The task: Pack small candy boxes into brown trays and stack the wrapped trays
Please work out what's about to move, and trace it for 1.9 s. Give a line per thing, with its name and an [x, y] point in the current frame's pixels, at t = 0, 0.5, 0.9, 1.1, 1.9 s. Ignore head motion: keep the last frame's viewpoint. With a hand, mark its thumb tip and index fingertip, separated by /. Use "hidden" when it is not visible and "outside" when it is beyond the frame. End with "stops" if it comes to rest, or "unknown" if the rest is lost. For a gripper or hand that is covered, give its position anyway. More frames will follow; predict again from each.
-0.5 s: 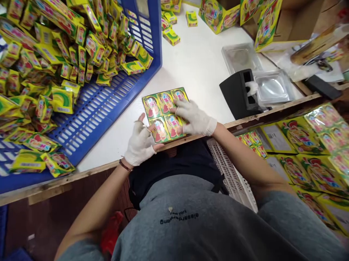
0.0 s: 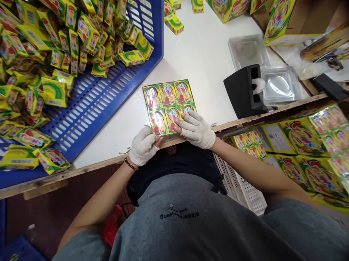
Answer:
wrapped tray of candy boxes: [171, 107] [170, 106] [169, 98] [167, 97] [170, 99]
left hand: [159, 138]/[158, 140] [169, 136]/[167, 138] [172, 126]/[169, 131] [170, 124]/[169, 128] [170, 128]/[171, 131]
right hand: [182, 134]/[170, 131] [187, 134]/[176, 133] [282, 93]/[272, 100] [266, 102]/[269, 106] [241, 126]/[246, 133]

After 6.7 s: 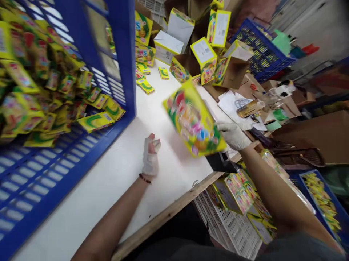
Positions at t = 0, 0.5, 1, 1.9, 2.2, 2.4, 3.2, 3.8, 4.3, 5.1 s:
brown cardboard tray with yellow printed sides: [194, 120] [154, 196] [155, 195] [157, 195] [152, 209] [147, 225] stops
small yellow candy box: hidden hidden hidden [97, 212] [82, 233] outside [138, 240] [137, 248] stops
small yellow candy box: hidden hidden hidden hidden hidden hidden [79, 221] [132, 217] [131, 225] [131, 225]
small yellow candy box: hidden hidden hidden [2, 209] [2, 209] [2, 209] [2, 209] [52, 169] [34, 235] [120, 214]
left hand: [149, 142]/[154, 135] [91, 221]/[99, 194] [31, 139]/outside [102, 205]/[88, 196] [87, 232]/[76, 206] outside/[90, 238] [95, 210]/[77, 197] [59, 177]/[46, 152] [51, 221]/[54, 200] [113, 195]/[113, 179]
right hand: [212, 134]/[211, 135] [177, 169]/[171, 179] [154, 224]/[144, 226] [158, 220]/[147, 220] unknown

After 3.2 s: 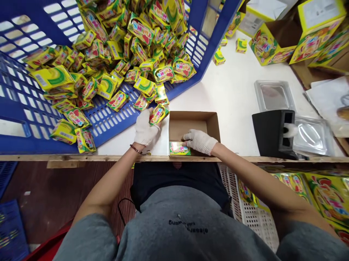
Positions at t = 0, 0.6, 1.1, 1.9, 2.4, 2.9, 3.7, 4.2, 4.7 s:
small yellow candy box: [159, 114] [180, 134] stops
small yellow candy box: [145, 86] [148, 87] [151, 98] [178, 123] [175, 122] [180, 124] stops
small yellow candy box: [142, 102] [142, 102] [142, 102] [142, 102] [142, 102] [142, 102] [207, 140] [208, 147] [199, 150]
small yellow candy box: [85, 141] [85, 141] [85, 141] [85, 141] [85, 141] [85, 141] [85, 141] [88, 142] [104, 137]
left hand: [159, 122]/[154, 109] [147, 96]/[147, 77] [152, 102]/[151, 97] [173, 116]/[173, 109] [194, 150]/[183, 148] [167, 124]/[166, 120] [186, 149]/[187, 128] [101, 154]/[88, 149] [110, 148]/[103, 148]
right hand: [183, 141]/[183, 142] [187, 130]/[183, 130] [182, 119]/[179, 117] [186, 121]/[182, 121] [182, 127]/[179, 120] [189, 133]/[187, 131] [201, 137]/[202, 137] [199, 145]/[204, 145] [199, 147]/[198, 147]

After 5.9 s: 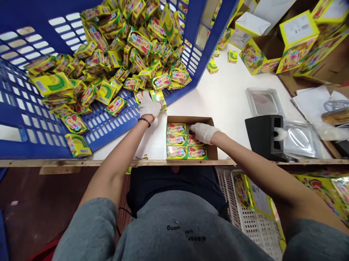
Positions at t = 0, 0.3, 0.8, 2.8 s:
small yellow candy box: [158, 99] [163, 99] [182, 111] hidden
left hand: [161, 102]/[151, 96] [168, 108]/[162, 95] [176, 117]/[174, 109] unknown
right hand: [195, 138]/[193, 135] [188, 138]/[187, 135] [190, 113]/[182, 106] unknown

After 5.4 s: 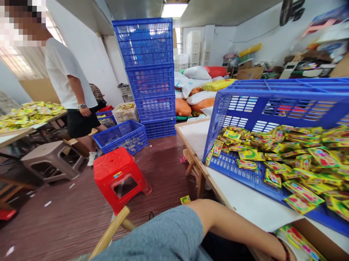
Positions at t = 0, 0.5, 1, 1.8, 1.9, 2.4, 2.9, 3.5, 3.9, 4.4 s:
small yellow candy box: hidden hidden [314, 181] [314, 181] [314, 181] [314, 181] [314, 181] [309, 190] [318, 247] [284, 245]

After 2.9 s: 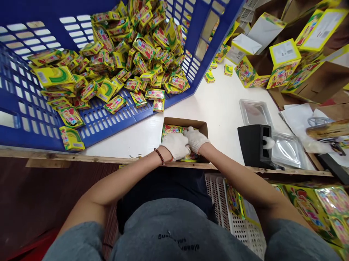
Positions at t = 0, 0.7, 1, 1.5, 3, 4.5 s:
small yellow candy box: [155, 94] [157, 109] [180, 145] [173, 155] [171, 154] hidden
small yellow candy box: [139, 99] [139, 99] [139, 99] [142, 101] [190, 155] hidden
small yellow candy box: [116, 104] [116, 104] [116, 104] [116, 104] [132, 106] [172, 129]
left hand: [190, 146]/[184, 144] [155, 117]/[152, 100] [159, 133]/[160, 119] [147, 108]/[141, 94] [131, 115]/[126, 107] [181, 154]/[173, 150]
right hand: [188, 136]/[186, 134] [184, 128]/[182, 123] [185, 140]/[182, 139] [178, 153]/[178, 152] [175, 132]/[170, 129] [179, 131]/[179, 125]

